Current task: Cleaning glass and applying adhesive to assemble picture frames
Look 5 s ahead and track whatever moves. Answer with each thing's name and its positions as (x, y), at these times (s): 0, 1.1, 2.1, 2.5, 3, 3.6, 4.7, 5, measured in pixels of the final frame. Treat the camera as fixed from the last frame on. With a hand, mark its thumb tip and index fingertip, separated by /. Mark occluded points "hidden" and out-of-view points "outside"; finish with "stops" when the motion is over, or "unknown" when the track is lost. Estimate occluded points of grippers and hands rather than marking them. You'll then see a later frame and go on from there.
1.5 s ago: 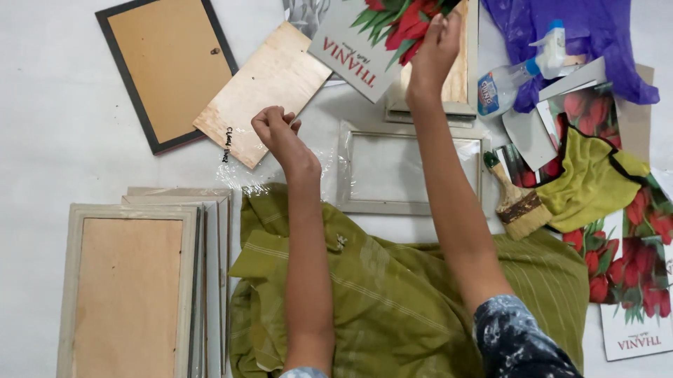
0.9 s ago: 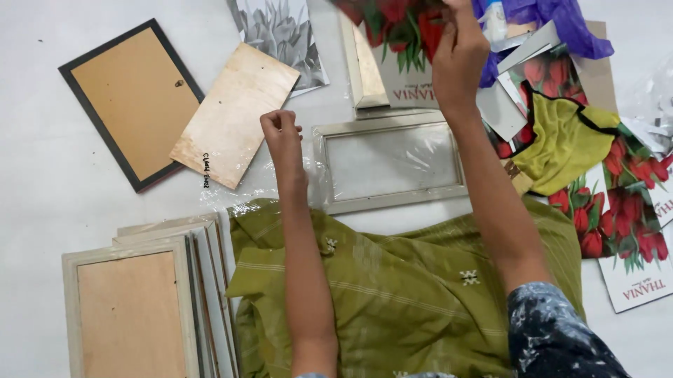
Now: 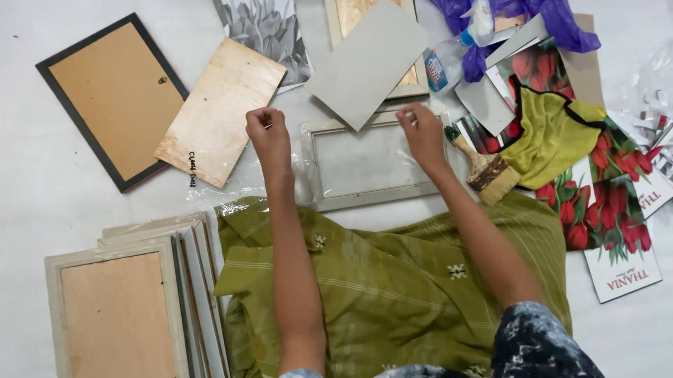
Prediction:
tulip-print insert card with grey back: (367, 63) (364, 50) (377, 44) stops
glass cleaner spray bottle: (453, 54) (453, 54) (457, 49) (510, 169) (455, 224) (459, 60) (447, 57) (447, 57)
yellow-green cloth with black trim: (553, 134) (553, 134) (553, 134) (553, 134) (553, 134) (553, 134) (544, 127) (581, 117)
left hand: (278, 114)/(272, 112) (285, 117)/(280, 109) (387, 175)/(377, 152) (362, 144)/(356, 152) (279, 109)/(275, 110) (286, 111)/(283, 112) (312, 124)/(305, 126) (312, 124)/(307, 123)
right hand: (395, 112)/(400, 113) (377, 87)/(374, 92) (472, 11)/(483, 5) (491, 121)/(489, 107) (418, 193)/(420, 187) (468, 32)/(482, 26) (522, 131)/(528, 129) (642, 104)/(610, 95)

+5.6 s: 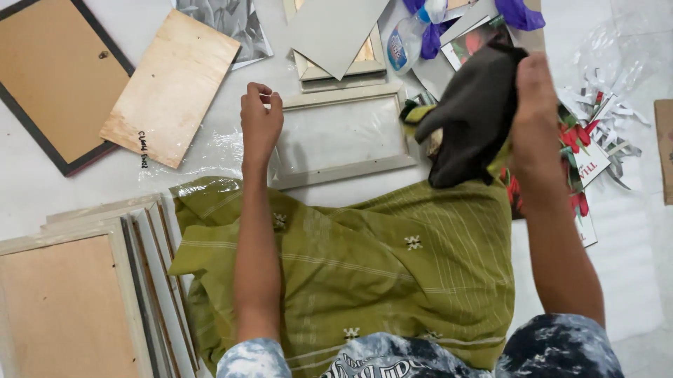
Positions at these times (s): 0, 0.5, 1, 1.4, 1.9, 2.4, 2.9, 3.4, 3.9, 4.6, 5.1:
yellow-green cloth with black trim: (473, 113) (359, 130) (376, 127) (324, 141) (359, 133) (360, 138) (326, 131) (350, 134) (384, 130) (324, 131) (380, 126)
left hand: (275, 98)/(270, 92) (295, 122)/(292, 122) (301, 117)/(292, 114) (294, 102)/(287, 101) (289, 100)/(283, 100) (291, 99)/(287, 99) (290, 96)/(286, 97) (285, 97)/(284, 98) (285, 98)/(284, 98) (282, 92)/(280, 92) (285, 94)/(283, 97)
right hand: (528, 67)/(512, 55) (337, 132)/(338, 104) (386, 129)/(385, 118) (296, 158)/(299, 136) (346, 134)/(333, 117) (340, 142)/(335, 125) (301, 140)/(292, 121) (332, 140)/(319, 122) (371, 115)/(379, 102) (294, 146)/(291, 122) (365, 130)/(368, 116)

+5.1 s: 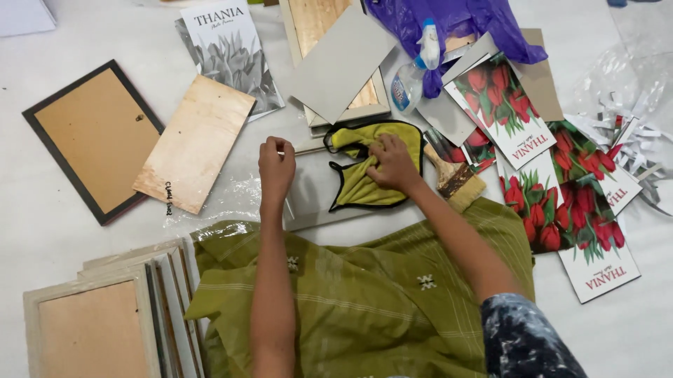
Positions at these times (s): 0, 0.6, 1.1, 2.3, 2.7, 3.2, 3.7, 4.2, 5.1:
yellow-green cloth with black trim: (375, 165) (361, 176) (348, 172) (331, 166) (396, 150) (402, 160) (389, 160) (330, 174) (386, 157)
left hand: (289, 145)/(288, 147) (279, 135)/(282, 142) (272, 132)/(276, 140) (277, 137)/(280, 145) (281, 138)/(283, 145) (285, 139)/(287, 146) (286, 139)/(289, 147) (282, 138)/(283, 144) (288, 140)/(290, 147)
right hand: (369, 168)/(371, 154) (347, 184)/(351, 169) (331, 203)/(330, 168) (297, 181)/(297, 167) (374, 149)/(383, 151) (380, 157)/(388, 163) (364, 162)/(375, 169) (305, 201)/(305, 187) (359, 165)/(364, 155)

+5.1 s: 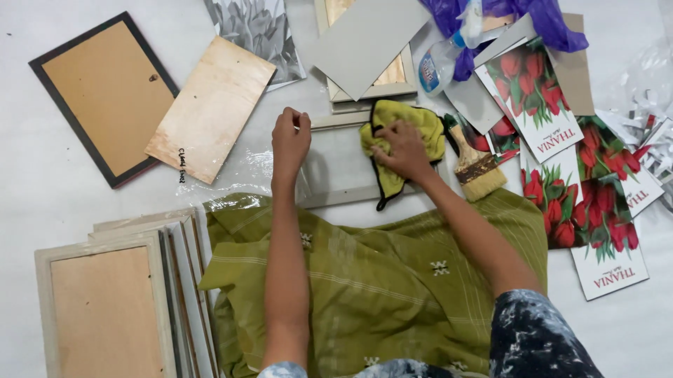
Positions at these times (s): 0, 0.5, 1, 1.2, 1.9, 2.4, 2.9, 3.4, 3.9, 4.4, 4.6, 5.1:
yellow-green cloth with black trim: (402, 142) (359, 147) (406, 143) (392, 145) (410, 147) (346, 153) (385, 138) (344, 146) (368, 143) (358, 151) (330, 156) (407, 146)
left hand: (303, 115)/(304, 123) (307, 117)/(307, 125) (306, 122)/(305, 129) (307, 123)/(306, 129) (303, 120)/(302, 125) (302, 119)/(303, 125) (301, 120)/(300, 126) (303, 117)/(302, 124) (300, 117)/(300, 122) (301, 117)/(300, 121) (301, 116)/(298, 116) (279, 106)/(272, 104)
right hand: (373, 147)/(379, 137) (324, 161)/(326, 145) (380, 133)/(387, 127) (355, 143)/(365, 130) (392, 159)/(395, 140) (321, 183)/(322, 175) (363, 147)/(360, 128) (307, 161)/(311, 145) (343, 159)/(339, 141) (335, 178)/(329, 161) (296, 188)/(303, 151) (391, 154)/(393, 138)

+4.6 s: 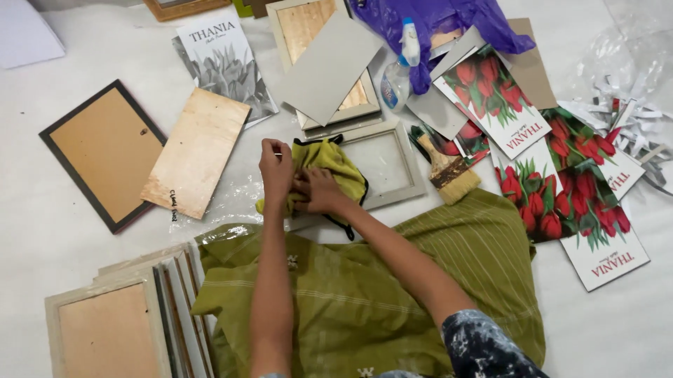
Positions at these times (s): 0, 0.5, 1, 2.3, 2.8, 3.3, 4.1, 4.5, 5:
yellow-green cloth with black trim: (321, 178) (390, 160) (320, 171) (327, 173) (356, 167) (337, 168) (313, 172) (338, 170) (343, 175)
left hand: (283, 145)/(282, 146) (262, 140)/(257, 139) (264, 141)/(259, 141) (268, 143)/(265, 143) (267, 143)/(264, 144) (263, 140)/(260, 141) (267, 139)/(264, 140) (266, 145)/(266, 145) (268, 146)/(270, 144)
right hand: (291, 212)/(296, 177) (377, 168)/(376, 154) (297, 189)/(288, 174) (306, 199)/(299, 182) (356, 182)/(340, 162) (320, 174)/(307, 156) (312, 189)/(297, 175) (342, 186)/(328, 169) (333, 186)/(337, 174)

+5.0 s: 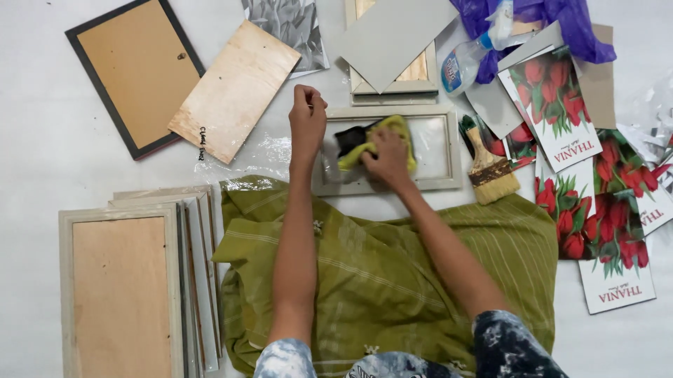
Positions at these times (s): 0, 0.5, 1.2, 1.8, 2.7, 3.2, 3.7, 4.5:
yellow-green cloth with black trim: (376, 145) (423, 126) (350, 141) (353, 137) (409, 128) (348, 132) (363, 161) (405, 149)
left hand: (316, 97)/(318, 96) (306, 99)/(309, 98) (311, 99)/(308, 96) (309, 101)/(309, 101) (318, 99)/(318, 100) (312, 99)/(314, 100) (311, 101)/(312, 104) (348, 146)/(338, 137)
right hand: (363, 155)/(370, 142) (406, 130)/(425, 114) (328, 142)/(341, 127) (333, 143)/(341, 126) (392, 122)/(407, 111) (322, 138)/(334, 121) (347, 177)/(351, 158) (394, 150)/(403, 139)

